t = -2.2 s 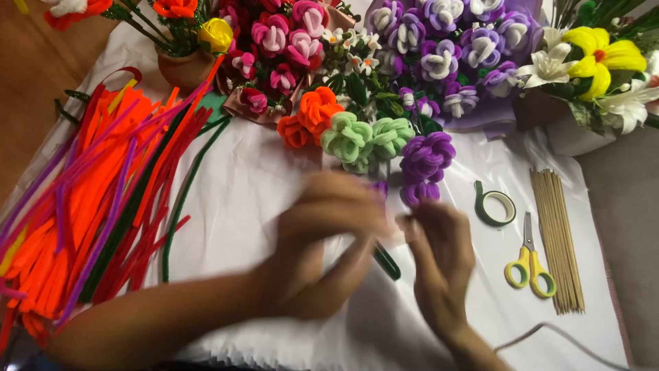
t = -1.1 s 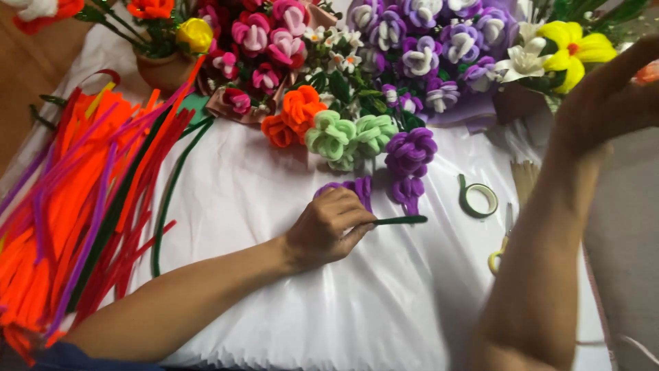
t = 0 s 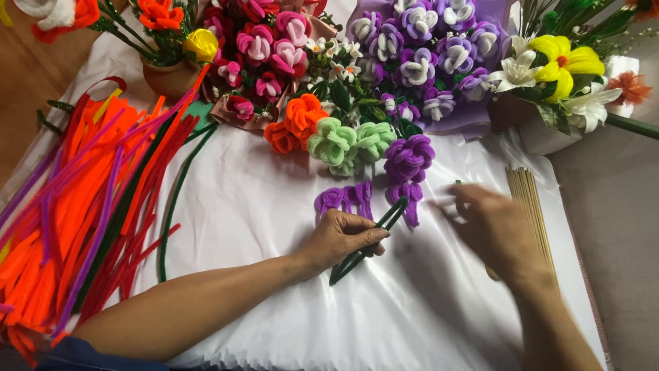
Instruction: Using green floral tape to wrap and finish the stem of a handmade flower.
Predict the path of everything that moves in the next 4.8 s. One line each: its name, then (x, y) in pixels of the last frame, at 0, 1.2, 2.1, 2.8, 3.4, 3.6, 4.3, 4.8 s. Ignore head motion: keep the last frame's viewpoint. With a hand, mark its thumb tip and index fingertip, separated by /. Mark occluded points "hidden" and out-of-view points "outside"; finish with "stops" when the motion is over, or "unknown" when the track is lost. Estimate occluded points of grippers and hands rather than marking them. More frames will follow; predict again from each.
yellow-handled scissors: (492, 272) (411, 264) (391, 220) (408, 247) (402, 234) (411, 229) stops
dark green pipe cleaner: (371, 240) (370, 230) (349, 208) (350, 201) (361, 209) (373, 212) (383, 218) (380, 216)
left hand: (388, 234)/(389, 235) (386, 221)/(390, 218) (358, 199)/(363, 192) (358, 200)/(364, 196) (368, 212)/(373, 213) (374, 222)/(378, 224) (381, 233)/(388, 229) (381, 231)/(386, 234)
right hand: (431, 209)/(445, 204) (401, 232)/(392, 222) (396, 234)/(409, 228) (424, 261)/(394, 268) (419, 256)/(393, 272) (427, 249)/(397, 266) (440, 243)/(402, 260) (431, 251)/(415, 264)

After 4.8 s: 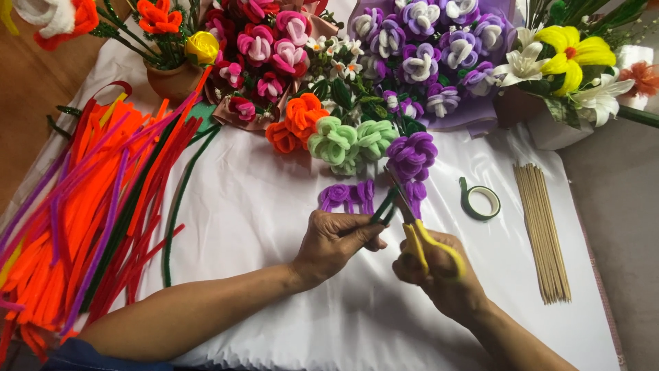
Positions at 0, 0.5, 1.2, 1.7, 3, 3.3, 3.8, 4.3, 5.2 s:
yellow-handled scissors: (415, 227) (422, 230) (395, 236) (403, 226) (438, 202) stops
dark green pipe cleaner: (381, 214) (386, 216) (374, 222) (375, 199) (371, 225) (372, 229) (372, 218) (353, 196) (373, 206)
dark green pipe cleaner: hidden hidden hidden (362, 240) (362, 240) (362, 240) (362, 240) (371, 211) (367, 206)
left hand: (382, 229)/(388, 232) (383, 234)/(391, 231) (386, 236)/(389, 215) (378, 208)/(380, 198) (361, 188)/(357, 185) (365, 195)/(363, 190) (377, 217)/(375, 207) (357, 183)/(358, 176) (377, 217)/(376, 198)
right hand: (432, 249)/(417, 263) (455, 242)/(399, 251) (406, 255)/(389, 270) (416, 247)/(389, 246) (387, 250)/(387, 231) (383, 249)/(378, 239) (384, 238)/(382, 232) (410, 218)/(404, 216) (407, 218)/(404, 214)

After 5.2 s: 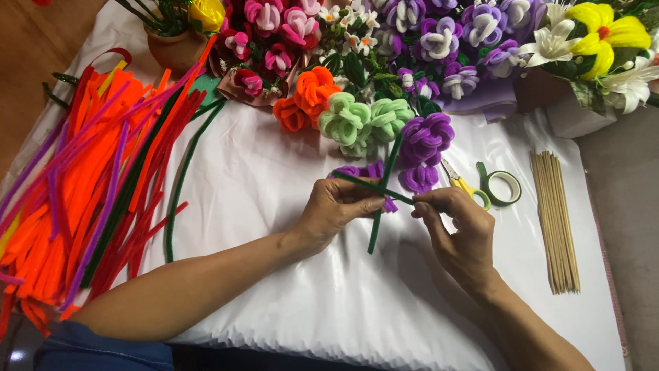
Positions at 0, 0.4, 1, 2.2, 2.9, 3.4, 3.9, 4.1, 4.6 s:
dark green pipe cleaner: (384, 190) (387, 196) (380, 187) (379, 187) (393, 207) (396, 214) stops
dark green pipe cleaner: (379, 190) (379, 197) (377, 191) (377, 191) (386, 209) (387, 213) (392, 212) (392, 213) (387, 209)
left hand: (388, 202)/(388, 182) (390, 206)/(392, 187) (382, 190)/(384, 182) (377, 191)/(379, 181) (394, 211)/(395, 198) (394, 219)/(394, 206) (393, 210)/(393, 202) stops
right hand: (419, 203)/(417, 199) (412, 205)/(408, 199) (412, 207)/(409, 199) (416, 205)/(416, 199) (402, 218)/(399, 208) (400, 224)/(397, 209) (408, 213)/(399, 200) (402, 219)/(399, 202) (399, 221)/(398, 203)

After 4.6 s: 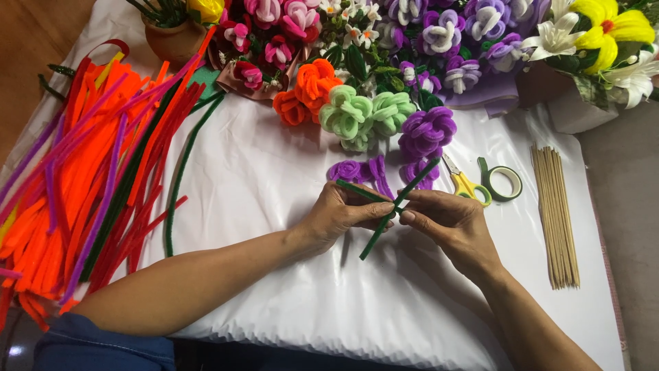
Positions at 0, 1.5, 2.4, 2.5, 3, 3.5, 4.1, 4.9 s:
dark green pipe cleaner: (396, 206) (391, 213) (376, 237) (377, 238) (398, 219) (388, 204) (390, 208) (391, 209)
left hand: (395, 205)/(395, 201) (396, 216)/(399, 202) (402, 257)/(401, 246) (398, 258)/(402, 247) (400, 226)/(400, 215) (390, 200)/(388, 192) stops
right hand: (400, 215)/(399, 197) (414, 209)/(397, 214) (384, 239)/(382, 224) (384, 239)/(383, 229) (417, 202)/(432, 167) (415, 204)/(406, 197) (390, 222)/(395, 208) (389, 219)/(388, 209)

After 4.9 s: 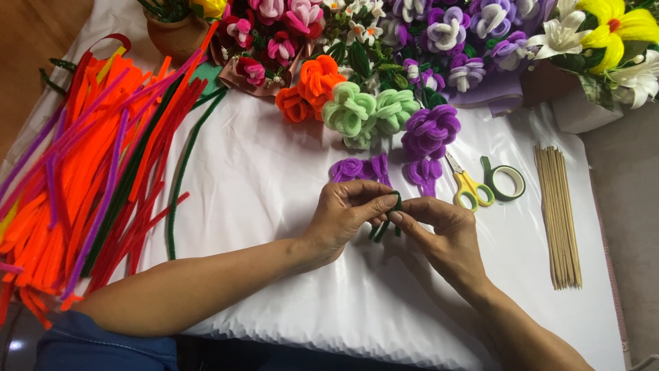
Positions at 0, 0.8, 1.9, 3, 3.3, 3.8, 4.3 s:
dark green pipe cleaner: (393, 208) (393, 209) (397, 222) (391, 228) (398, 238) (390, 206) (395, 216)
left hand: (398, 198)/(394, 191) (390, 217)/(389, 209) (387, 225)/(389, 225) (387, 231)/(389, 230) (378, 226)/(381, 237) (387, 213)/(390, 206) (402, 220)/(401, 208)
right hand: (392, 218)/(391, 208) (416, 215)/(410, 205) (399, 221)/(399, 227) (403, 225)/(392, 223) (399, 230)/(393, 235) (408, 214)/(405, 206) (406, 219)/(404, 206)

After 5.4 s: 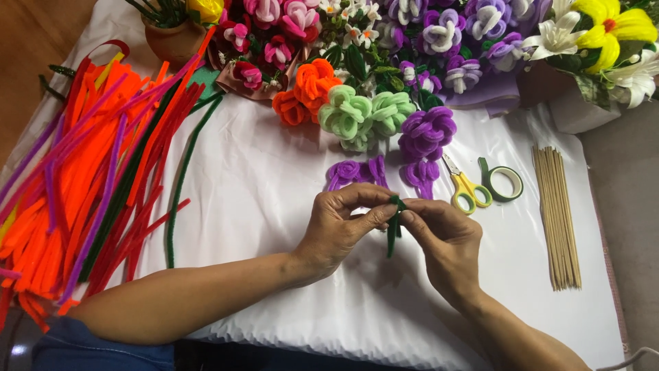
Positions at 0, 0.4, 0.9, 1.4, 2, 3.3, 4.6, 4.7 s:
dark green pipe cleaner: (395, 214) (393, 207) (391, 210) (386, 213) (386, 205) (392, 198) (396, 212) (392, 209)
left hand: (399, 207)/(395, 199) (397, 204)/(391, 195) (395, 205)/(388, 189) (394, 206)/(389, 191) (386, 192)/(379, 183) (382, 188)/(379, 178) (396, 226)/(392, 221) (394, 221)/(390, 218)
right hand: (400, 215)/(403, 207) (390, 219)/(389, 203) (383, 216)/(380, 203) (384, 217)/(378, 211) (380, 225)/(376, 214) (400, 208)/(401, 189) (404, 211)/(407, 184) (396, 221)/(401, 190)

